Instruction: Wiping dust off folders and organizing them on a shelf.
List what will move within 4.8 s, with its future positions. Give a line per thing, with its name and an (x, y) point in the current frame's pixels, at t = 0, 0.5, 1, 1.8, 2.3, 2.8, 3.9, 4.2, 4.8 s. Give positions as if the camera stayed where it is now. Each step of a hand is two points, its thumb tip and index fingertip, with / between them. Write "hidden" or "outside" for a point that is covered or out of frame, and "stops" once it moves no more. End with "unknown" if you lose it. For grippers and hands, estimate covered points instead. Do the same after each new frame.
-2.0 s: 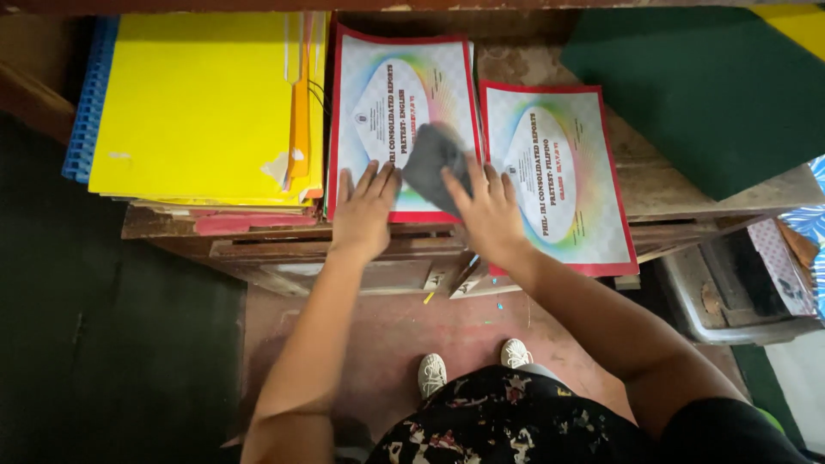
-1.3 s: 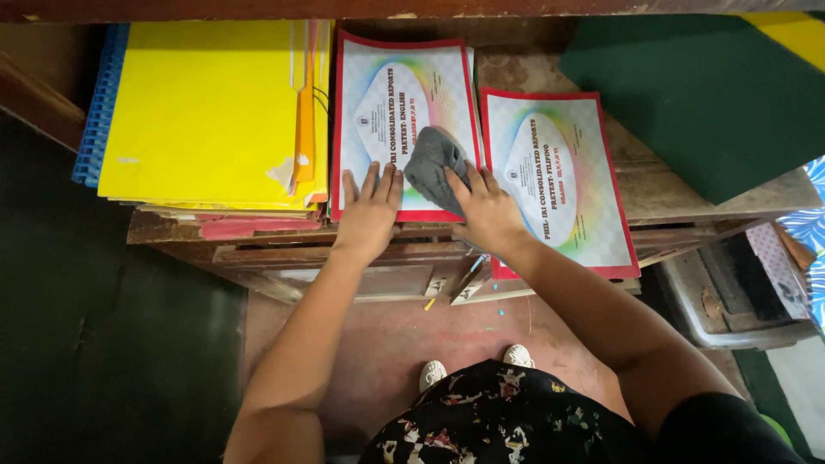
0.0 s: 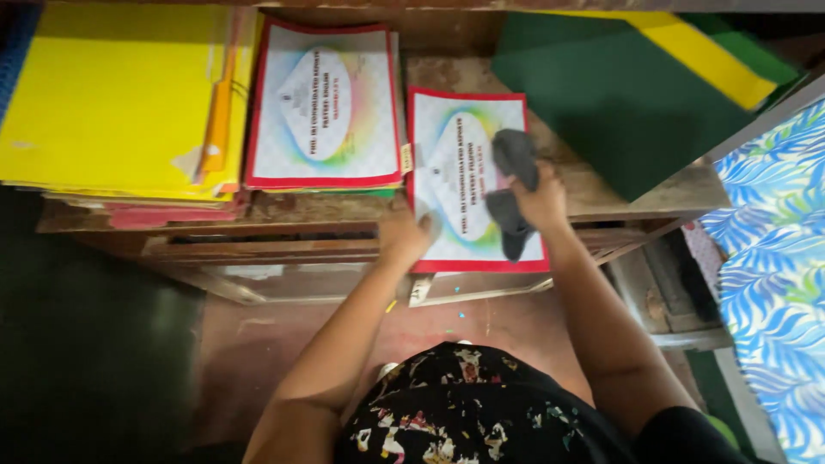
dark gray cloth: (513, 183) (490, 139) (514, 109) (424, 134) (521, 135) (534, 162) (563, 203) (590, 209) (522, 185)
left hand: (428, 216)/(402, 197) (439, 213)/(415, 207) (433, 222)/(413, 194) (436, 224)/(414, 196) (447, 216)/(427, 186) (425, 213)/(413, 189) (441, 229)/(446, 206) (484, 222)/(462, 205) (534, 181)/(500, 155)
right hand: (511, 180)/(533, 167) (489, 180)/(494, 149) (492, 154)/(497, 131) (435, 177)/(421, 161) (498, 190)/(497, 164) (511, 221)/(513, 193) (549, 226)/(573, 203) (588, 213)/(577, 207) (498, 225)/(508, 188)

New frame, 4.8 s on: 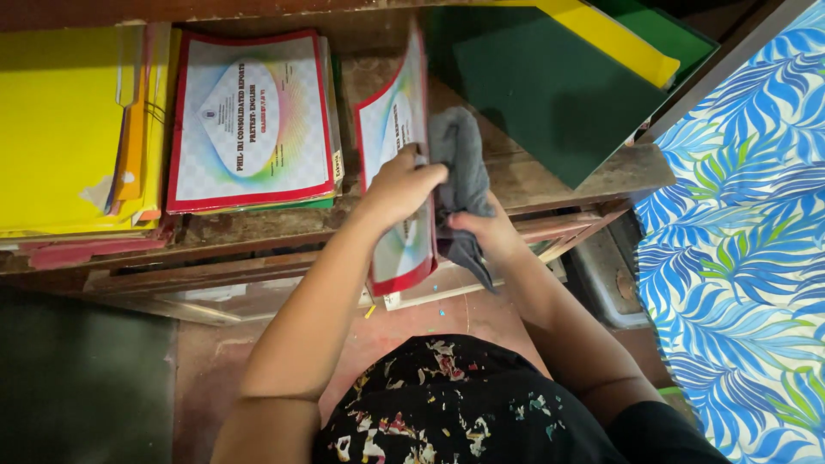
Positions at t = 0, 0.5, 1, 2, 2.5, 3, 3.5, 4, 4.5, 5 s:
dark gray cloth: (462, 180) (412, 151) (449, 126) (355, 127) (358, 135) (457, 140) (392, 210) (398, 190) (522, 133) (551, 167)
red folder with Pretest-Filipino cover: (400, 174) (407, 170) (403, 188) (410, 195) (417, 192) (415, 186) (408, 186) (412, 192) (439, 158) (427, 191)
left hand: (456, 177)/(430, 154) (370, 213)/(369, 190) (365, 202)/(352, 180) (372, 202)/(360, 186) (373, 202)/(361, 186) (371, 198)/(361, 182) (360, 202)/(361, 183) (374, 197)/(370, 180) (463, 181)/(480, 167) (412, 226)/(414, 199)
right hand: (442, 222)/(450, 185) (425, 206)/(422, 151) (432, 181)/(428, 150) (371, 164)/(357, 141) (373, 179)/(355, 154) (456, 184)/(446, 156) (419, 254)/(396, 233) (401, 232)/(395, 201) (494, 172)/(494, 164) (530, 175)/(546, 165)

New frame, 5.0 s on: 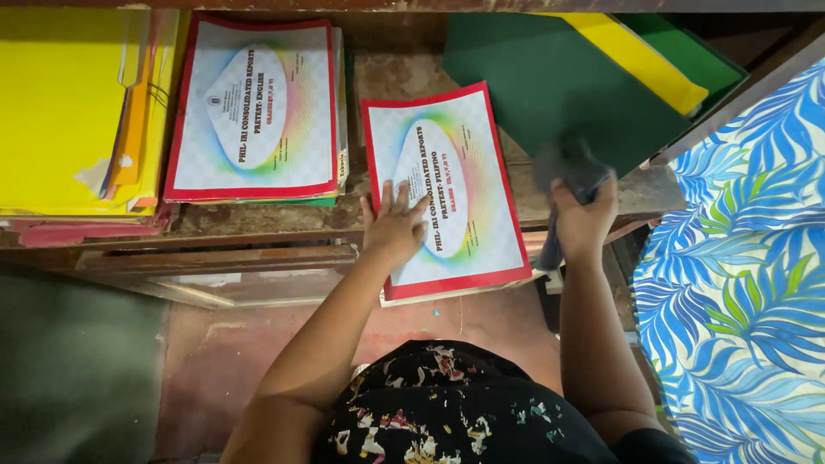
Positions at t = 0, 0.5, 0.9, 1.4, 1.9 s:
dark gray cloth: (572, 178) (476, 181) (536, 180) (498, 188) (492, 175)
red folder with Pretest-Filipino cover: (443, 191) (439, 187) (440, 186) (436, 180) (422, 143)
left hand: (426, 225)/(429, 198) (432, 223)/(431, 197) (394, 226)/(373, 199) (407, 235)/(382, 205) (368, 196)/(364, 156)
right hand: (550, 184)/(567, 176) (478, 230)/(474, 203) (528, 198)/(545, 190) (489, 221)/(518, 207) (479, 212)/(503, 184)

